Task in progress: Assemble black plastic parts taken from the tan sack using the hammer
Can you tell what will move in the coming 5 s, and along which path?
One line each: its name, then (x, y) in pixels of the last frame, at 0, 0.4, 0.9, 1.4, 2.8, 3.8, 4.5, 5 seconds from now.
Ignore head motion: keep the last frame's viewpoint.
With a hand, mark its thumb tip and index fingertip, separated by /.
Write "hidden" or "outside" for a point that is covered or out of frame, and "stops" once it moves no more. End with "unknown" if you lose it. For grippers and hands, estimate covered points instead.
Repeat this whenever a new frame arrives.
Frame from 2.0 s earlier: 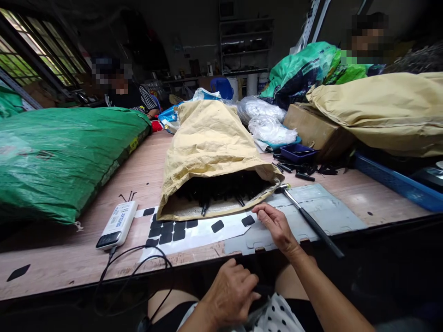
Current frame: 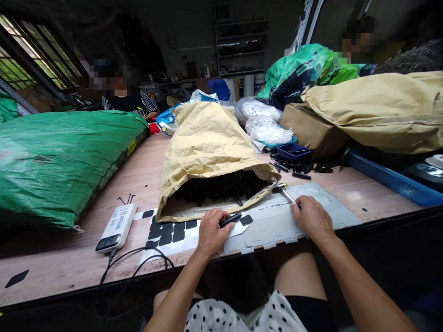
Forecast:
hammer with yellow-tipped head: (307, 216) (286, 225) (267, 241) (280, 238) (302, 214) (301, 215) (297, 217) (266, 249)
left hand: (231, 223)/(231, 219) (233, 224)/(232, 220) (233, 227)/(232, 222) (231, 227)/(232, 221) (243, 286)/(243, 279) (195, 192)/(192, 192) (233, 226)/(234, 221) (233, 225)/(235, 220)
right hand: (295, 204)/(298, 204) (278, 220)/(275, 207) (258, 234)/(244, 218) (272, 229)/(260, 212) (285, 199)/(283, 191) (286, 200)/(284, 190) (290, 197)/(289, 196) (257, 240)/(243, 222)

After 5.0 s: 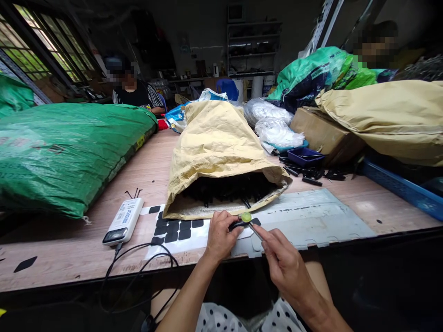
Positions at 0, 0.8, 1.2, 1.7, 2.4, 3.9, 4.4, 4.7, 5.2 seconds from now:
hammer with yellow-tipped head: (278, 255) (326, 232) (315, 225) (319, 229) (319, 230) (316, 233) (284, 253) (291, 248) (332, 241)
black plastic part: (238, 224) (239, 222) (240, 222) (273, 265) hidden hidden hidden hidden hidden
left hand: (240, 227)/(243, 222) (240, 224)/(242, 222) (239, 223)/(242, 223) (270, 269)/(272, 266) (257, 212)/(251, 218) (244, 227)/(243, 223) (244, 227)/(241, 226) (244, 227)/(242, 226) (243, 227)/(242, 223)
right hand: (267, 245)/(253, 225) (311, 220)/(303, 208) (301, 210)/(298, 201) (296, 207)/(297, 198) (295, 207)/(297, 198) (297, 208)/(293, 201) (262, 232)/(252, 217) (269, 229)/(259, 216) (304, 213)/(299, 205)

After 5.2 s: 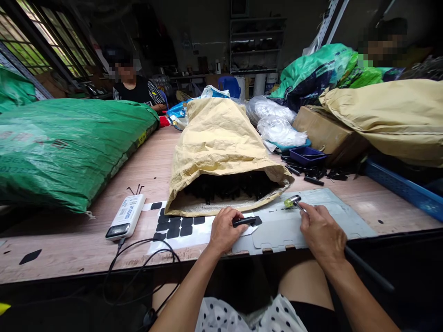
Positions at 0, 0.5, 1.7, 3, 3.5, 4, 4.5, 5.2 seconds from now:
hammer with yellow-tipped head: (334, 240) (332, 231) (332, 231) (332, 231) (332, 231) (332, 231) (332, 231) (324, 234)
black plastic part: (243, 221) (243, 221) (244, 219) (265, 283) hidden hidden hidden hidden
left hand: (244, 224)/(243, 220) (245, 224)/(244, 219) (242, 223)/(243, 219) (263, 290)/(263, 285) (260, 269)/(258, 273) (211, 198)/(205, 198) (241, 221)/(242, 217) (243, 222)/(244, 217)
right hand: (305, 212)/(301, 204) (250, 223)/(245, 217) (251, 220)/(248, 218) (268, 211)/(259, 209) (266, 210)/(258, 211) (266, 209)/(260, 211) (273, 209)/(267, 207) (303, 209)/(298, 206)

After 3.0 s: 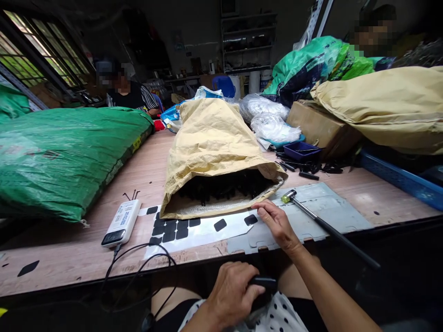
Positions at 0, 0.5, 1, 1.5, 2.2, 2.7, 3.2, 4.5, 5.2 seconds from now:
hammer with yellow-tipped head: (325, 226) (325, 226) (325, 226) (325, 226) (317, 229) (277, 247) (290, 237) (317, 222) (317, 222)
left hand: (260, 289)/(260, 284) (255, 267)/(255, 272) (206, 199)/(200, 199) (236, 221)/(237, 216) (239, 221)/(239, 217) (238, 222)/(240, 219) (238, 221)/(240, 217) (235, 216)/(238, 222) (237, 218)/(238, 222)
right hand: (260, 209)/(253, 208) (259, 209)/(252, 210) (259, 207)/(254, 209) (266, 207)/(260, 205) (296, 206)/(291, 202) (251, 223)/(243, 217) (268, 213)/(262, 205) (242, 222)/(246, 223) (242, 217)/(245, 224)

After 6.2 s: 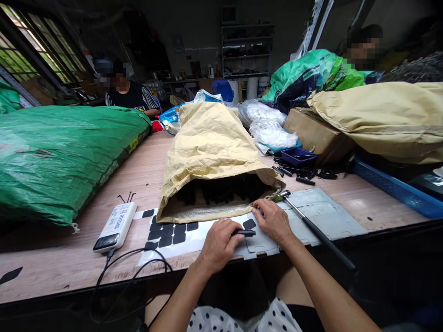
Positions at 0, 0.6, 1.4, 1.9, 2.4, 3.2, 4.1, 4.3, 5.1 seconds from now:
hammer with yellow-tipped head: (314, 228) (314, 228) (314, 228) (316, 229) (325, 229) (275, 253) (324, 228) stops
left hand: (243, 235)/(245, 234) (241, 287)/(244, 270) (227, 198)/(225, 195) (236, 227)/(235, 221) (236, 227)/(237, 221) (237, 226)/(239, 221) (236, 224)/(237, 221) (236, 223)/(238, 221) (233, 221)/(236, 221)
right hand: (255, 209)/(254, 209) (256, 209)/(254, 209) (257, 208)/(255, 209) (286, 203)/(285, 199) (309, 206)/(308, 205) (257, 231)/(249, 219) (277, 210)/(275, 199) (243, 227)/(240, 218) (238, 226)/(238, 221)

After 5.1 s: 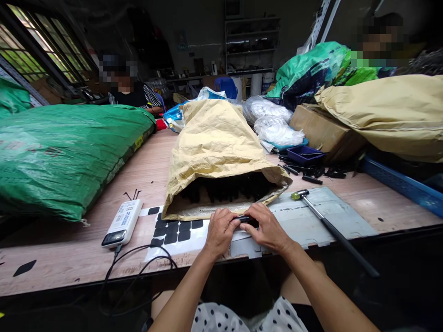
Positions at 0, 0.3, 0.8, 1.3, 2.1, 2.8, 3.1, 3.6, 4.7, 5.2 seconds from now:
left hand: (238, 220)/(240, 220) (238, 220)/(240, 221) (237, 218)/(240, 224) (238, 218)/(240, 222) (240, 221)/(241, 221) (243, 224)/(243, 221) (243, 224)/(243, 220) (244, 225)/(243, 221) stops

